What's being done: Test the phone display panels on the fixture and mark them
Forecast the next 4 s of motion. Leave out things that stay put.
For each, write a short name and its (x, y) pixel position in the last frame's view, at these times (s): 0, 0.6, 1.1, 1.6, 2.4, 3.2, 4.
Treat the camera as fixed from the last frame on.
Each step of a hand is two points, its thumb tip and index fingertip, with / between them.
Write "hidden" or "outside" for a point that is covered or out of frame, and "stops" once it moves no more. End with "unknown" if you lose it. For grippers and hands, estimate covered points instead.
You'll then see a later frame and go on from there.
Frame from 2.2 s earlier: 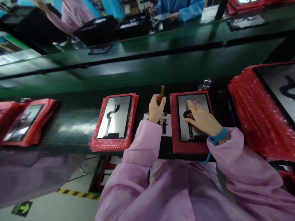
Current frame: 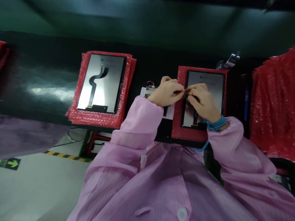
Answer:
left hand: (182, 93)/(181, 97) (182, 93)/(180, 98) (183, 95)/(181, 98) (183, 96)/(181, 98) (166, 110)/(165, 103) (170, 116)/(169, 104) (180, 97)/(184, 97)
right hand: (188, 96)/(189, 101) (187, 96)/(189, 101) (187, 96)/(188, 101) (185, 98)/(186, 102) (214, 81)/(198, 84) (226, 107)/(221, 102) (223, 131)/(230, 106)

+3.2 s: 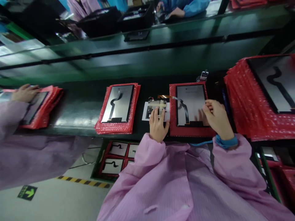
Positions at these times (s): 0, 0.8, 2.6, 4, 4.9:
display panel with black flex cable: (192, 106) (182, 98) (178, 99) (177, 101) (175, 101)
left hand: (167, 119)/(166, 111) (168, 102)/(173, 102) (156, 104)/(161, 102) (153, 106)/(161, 101) (151, 105)/(161, 101)
right hand: (204, 105)/(203, 103) (190, 113)/(193, 99) (169, 106)/(167, 99) (226, 79)/(220, 69) (195, 88)/(197, 97)

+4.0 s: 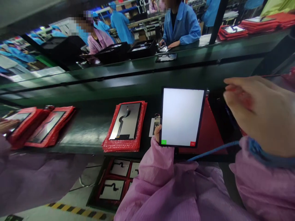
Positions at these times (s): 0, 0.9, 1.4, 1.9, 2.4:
display panel with black flex cable: (183, 117) (182, 117) (180, 115) (177, 113) (179, 115)
clear protective film: hidden (187, 111) (184, 114) (180, 117) (185, 113)
left hand: (161, 123)/(168, 118) (160, 122)/(168, 118) (154, 125)/(171, 118) (157, 119)/(169, 116) (161, 119)/(170, 116)
right hand: (229, 101)/(222, 92) (201, 108)/(203, 115) unknown

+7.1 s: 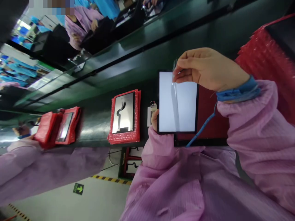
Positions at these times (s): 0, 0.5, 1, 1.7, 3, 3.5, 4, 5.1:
clear protective film: (175, 97) (171, 99) (176, 99) (172, 97) (178, 99) (169, 95) (170, 94) (174, 109)
right hand: (177, 62)/(177, 67) (183, 54)/(182, 57) (184, 55)/(189, 62) (184, 53)/(188, 58) (191, 53)/(192, 58) (184, 52)/(184, 59) (185, 51)/(186, 58) (197, 85)/(182, 84)

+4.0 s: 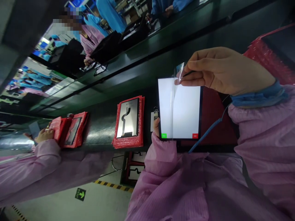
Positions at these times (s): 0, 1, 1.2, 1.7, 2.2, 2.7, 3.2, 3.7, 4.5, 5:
display panel with black flex cable: hidden (177, 104) (177, 104) (177, 104) (179, 103) (182, 104) (199, 106) (198, 101) (213, 103) (205, 106)
clear protective film: (172, 101) (177, 115) (180, 115) (202, 109) (199, 111) hidden hidden hidden hidden hidden
right hand: (186, 63)/(187, 69) (198, 92)/(184, 91) (197, 89)/(192, 95) (207, 76)/(206, 85) (197, 77)/(199, 82) (184, 73)/(185, 62) (187, 77)/(192, 54) (188, 77)/(192, 55) (217, 80)/(220, 81) (207, 85)/(207, 87)

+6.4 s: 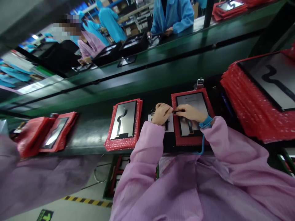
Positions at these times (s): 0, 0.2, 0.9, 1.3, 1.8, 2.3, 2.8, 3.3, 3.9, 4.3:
display panel with black flex cable: (193, 114) (193, 114) (193, 114) (193, 114) (193, 114) (193, 114) (199, 108) (134, 115) (125, 123) (128, 125)
red bubble wrap sleeve: (193, 117) (193, 117) (193, 117) (193, 117) (193, 117) (193, 117) (199, 110) (134, 118) (126, 126) (128, 128)
orange test ribbon cable: (171, 110) (173, 112) (173, 112) (172, 112) (161, 102) stops
left hand: (171, 108)/(172, 113) (172, 112)/(173, 115) (172, 112)/(173, 115) (172, 112)/(173, 116) (156, 102)/(154, 97) (187, 131)/(182, 115) (183, 125)/(172, 114) (124, 124)/(122, 125) (116, 125)/(115, 122) (184, 133)/(188, 130)
right hand: (176, 113)/(176, 115) (176, 114)/(175, 115) (176, 114)/(177, 115) (176, 114)/(176, 116) (187, 97)/(185, 101) (203, 88)/(202, 90) (214, 80)/(217, 73) (188, 96)/(189, 93) (184, 111)/(182, 108) (264, 127)/(274, 115)

